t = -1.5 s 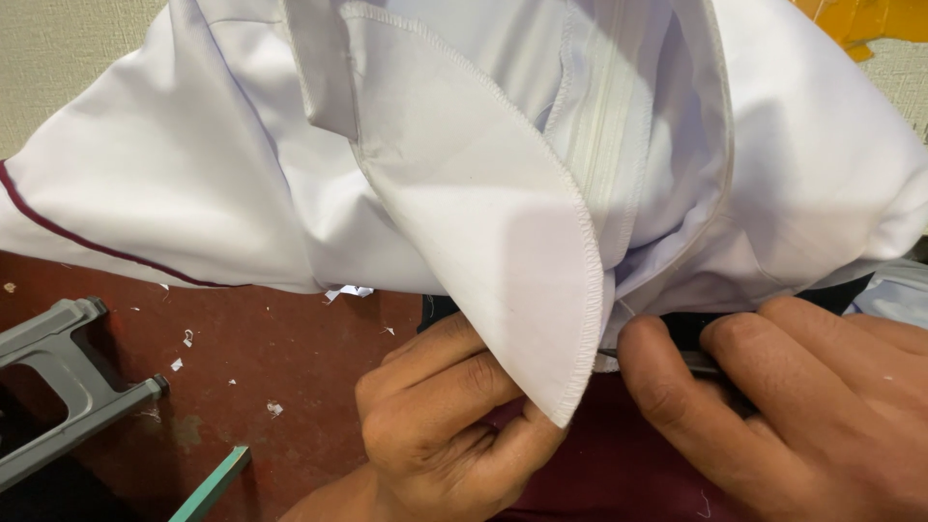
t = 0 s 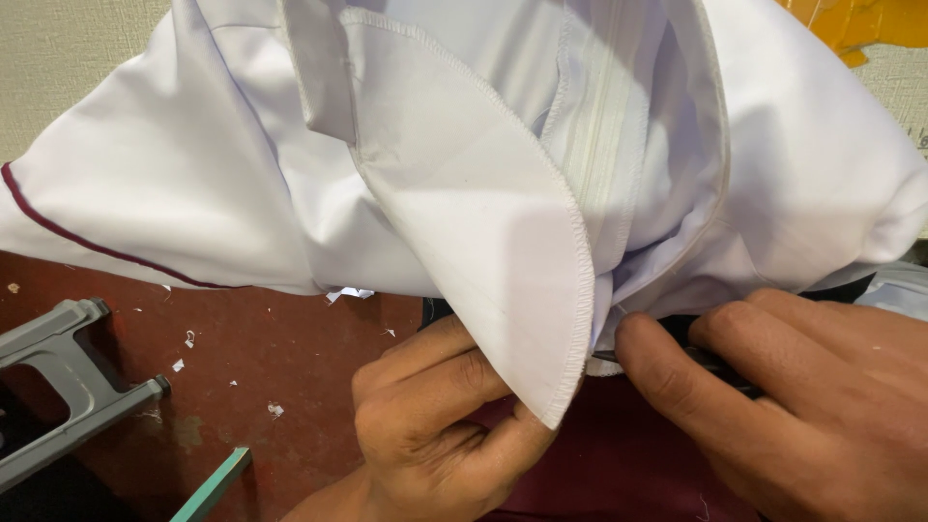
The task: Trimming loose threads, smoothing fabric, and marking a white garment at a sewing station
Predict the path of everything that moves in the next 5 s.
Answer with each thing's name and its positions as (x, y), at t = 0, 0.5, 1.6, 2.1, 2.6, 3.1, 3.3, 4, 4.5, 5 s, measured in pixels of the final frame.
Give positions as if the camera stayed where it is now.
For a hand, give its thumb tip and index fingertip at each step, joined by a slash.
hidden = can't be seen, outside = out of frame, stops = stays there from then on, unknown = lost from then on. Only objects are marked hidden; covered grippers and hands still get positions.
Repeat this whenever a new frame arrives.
dark metal thread snips: (706, 364) (703, 364) (700, 358) (704, 363) (703, 363) (699, 365) (696, 366) (635, 397) (710, 362) (702, 368)
left hand: (555, 361)/(556, 366) (550, 358)/(551, 366) (552, 358)/(554, 354) (554, 362)/(555, 364) (547, 361)/(543, 382) (553, 359)/(543, 388) (549, 357)/(539, 388) (541, 357)/(546, 366) (550, 353)/(546, 370) (557, 363)/(546, 383)
right hand: (640, 436)/(626, 329) (624, 472)/(623, 321) (623, 469)/(628, 337) (625, 497)/(634, 331) (631, 512)/(633, 335) (628, 509)/(631, 335) (618, 502)/(626, 332) (631, 342)/(574, 311) (636, 435)/(635, 333) (614, 503)/(628, 341)

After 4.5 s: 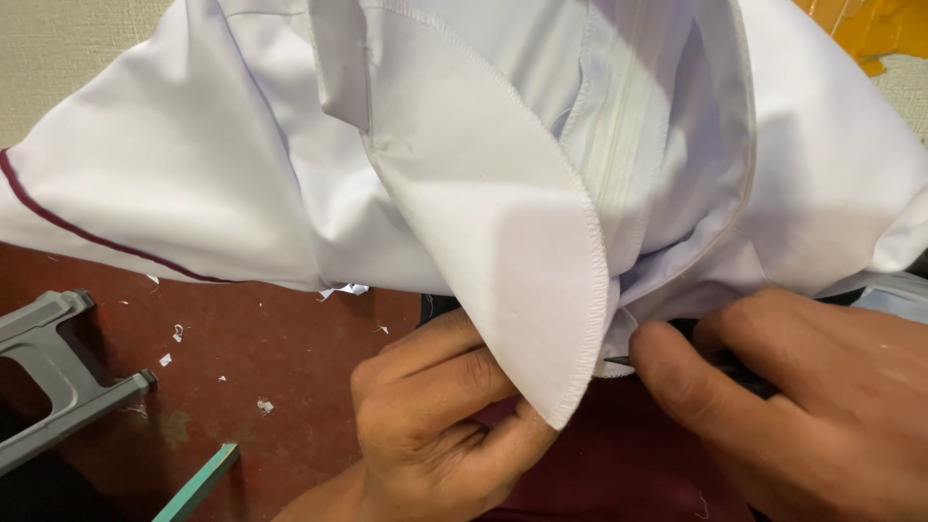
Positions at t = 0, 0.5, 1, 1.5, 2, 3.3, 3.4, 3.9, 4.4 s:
dark metal thread snips: (721, 365) (715, 371) (699, 373) (661, 373) (654, 395) (700, 372) (699, 372) (709, 375) (712, 374)
left hand: (563, 354)/(559, 371) (570, 364)/(558, 384) (567, 359)/(543, 402) (552, 358)/(541, 387) (547, 349)/(540, 359) (560, 358)/(545, 390) (562, 360)/(547, 381) (563, 360)/(548, 378) (561, 359)/(540, 382)
right hand: (644, 437)/(645, 335) (626, 505)/(639, 343) (615, 466)/(640, 329) (638, 381)/(603, 318) (657, 348)/(589, 307) (635, 507)/(632, 330) (635, 508)/(634, 330) (636, 491)/(633, 329) (641, 493)/(633, 315)

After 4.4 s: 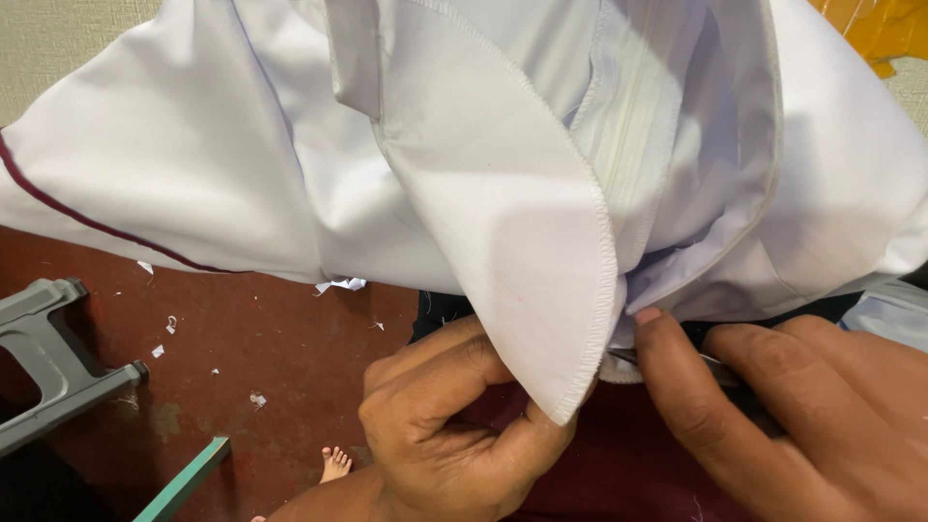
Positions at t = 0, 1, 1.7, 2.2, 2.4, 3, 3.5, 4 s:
dark metal thread snips: (719, 374) (715, 378) (675, 407) (733, 363) (737, 367) (723, 368) (707, 343) (659, 387)
right hand: (646, 492)/(641, 314) (640, 481)/(638, 318) (661, 363)/(606, 318) (657, 421)/(669, 326) (652, 457)/(658, 333) (639, 491)/(643, 318) (646, 481)/(638, 320) (670, 347)/(602, 300)

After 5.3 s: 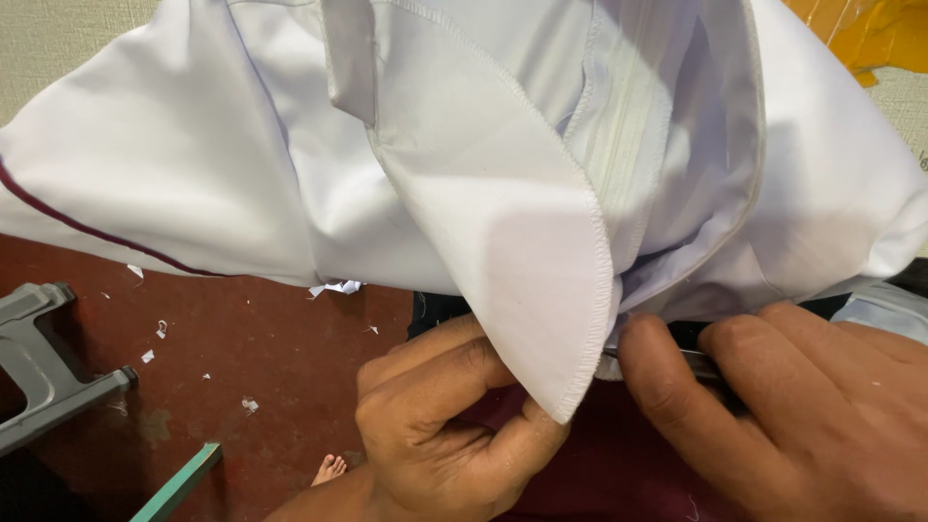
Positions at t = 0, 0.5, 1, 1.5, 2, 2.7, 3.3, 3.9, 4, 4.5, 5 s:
dark metal thread snips: (702, 365) (668, 399) (643, 349) (720, 357) (720, 358) (663, 384) (640, 355) (718, 360) (719, 360) (686, 345) (665, 382)
left hand: (567, 355)/(551, 384) (560, 351)/(550, 371) (566, 347)/(555, 371) (568, 351)/(552, 380) (565, 352)/(560, 369) (563, 352)/(548, 369) (567, 348)/(555, 368) (578, 353)/(567, 367) (578, 356)/(567, 364) (577, 356)/(562, 378) (569, 360)/(561, 362)
right hand: (619, 468)/(630, 315) (656, 379)/(600, 316) (672, 369)/(635, 319) (662, 435)/(646, 325) (646, 461)/(642, 323) (666, 349)/(621, 306) (681, 361)/(639, 313) (642, 425)/(632, 328) (634, 463)/(628, 326) (649, 412)/(631, 311) (632, 366)/(604, 312)

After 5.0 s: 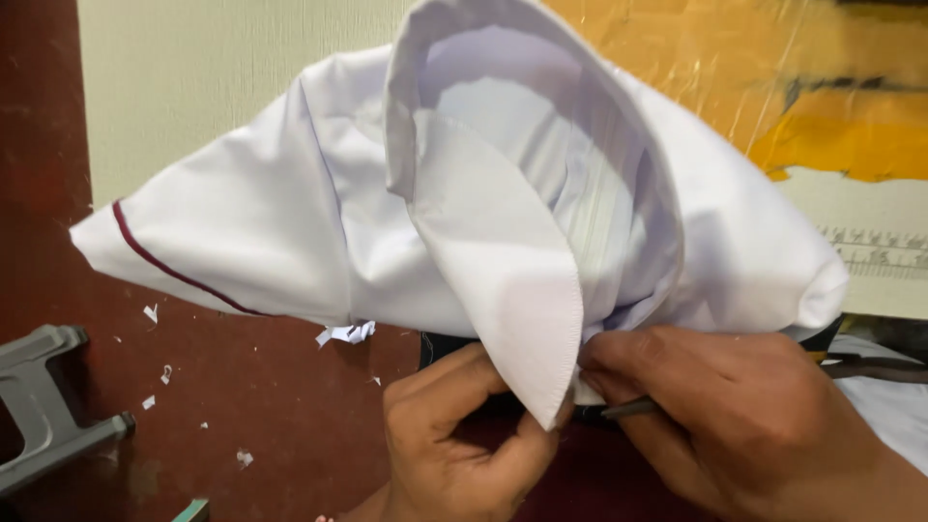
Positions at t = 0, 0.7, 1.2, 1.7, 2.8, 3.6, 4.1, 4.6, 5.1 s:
dark metal thread snips: (638, 407) (615, 384) (676, 389) (670, 395) (678, 390) (666, 392) (635, 412) (634, 393) (688, 399)
left hand: (559, 387)/(551, 388) (553, 382)/(541, 389) (560, 381)/(544, 394) (558, 379)/(542, 399) (563, 378)/(541, 406) (558, 377)/(533, 413) (553, 382)/(539, 389) (553, 376)/(532, 401) (564, 382)/(543, 406)
right hand: (612, 394)/(587, 349) (664, 397)/(625, 347) (656, 422)/(615, 353) (599, 474)/(607, 349) (658, 420)/(625, 355) (583, 473)/(609, 347) (623, 400)/(585, 347) (657, 406)/(620, 354) (646, 516)/(609, 369)

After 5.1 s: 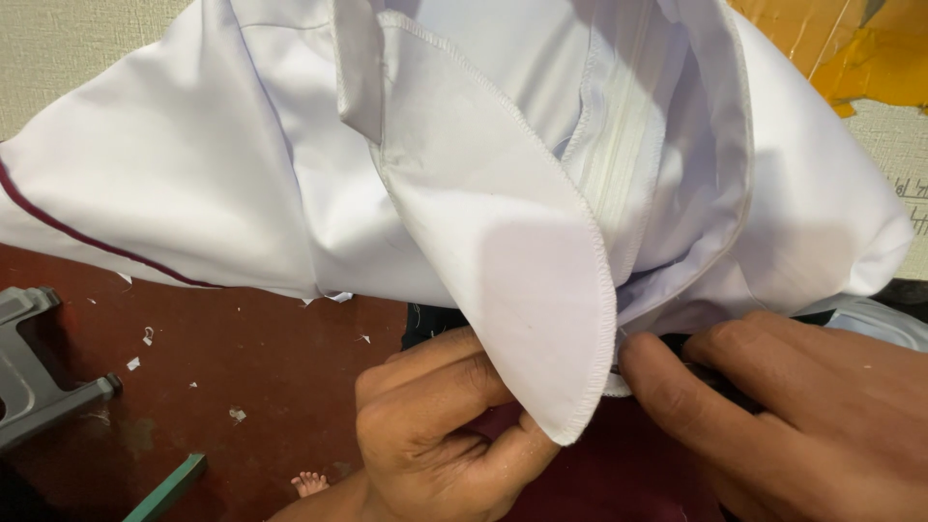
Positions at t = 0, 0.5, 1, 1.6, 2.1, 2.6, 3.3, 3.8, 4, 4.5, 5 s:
dark metal thread snips: (706, 376) (698, 381) (646, 411) (659, 396) (709, 371) (709, 378) (698, 384) (642, 412) (679, 373) (717, 380) (709, 384)
left hand: (573, 368)/(548, 396) (573, 366)/(542, 402) (560, 371)/(539, 385) (549, 358)/(541, 373) (558, 364)/(540, 386) (557, 364)/(549, 383) (566, 367)/(547, 397) (563, 366)/(534, 396) (561, 363)/(519, 411) (570, 371)/(550, 398) (571, 374)/(545, 409)
right hand: (652, 497)/(618, 344) (626, 482)/(611, 334) (660, 373)/(601, 334) (637, 361)/(609, 314) (645, 474)/(652, 330) (628, 462)/(623, 333) (615, 434)/(612, 322) (675, 364)/(599, 320) (666, 383)/(625, 333) (640, 478)/(632, 334) (628, 461)/(623, 340)

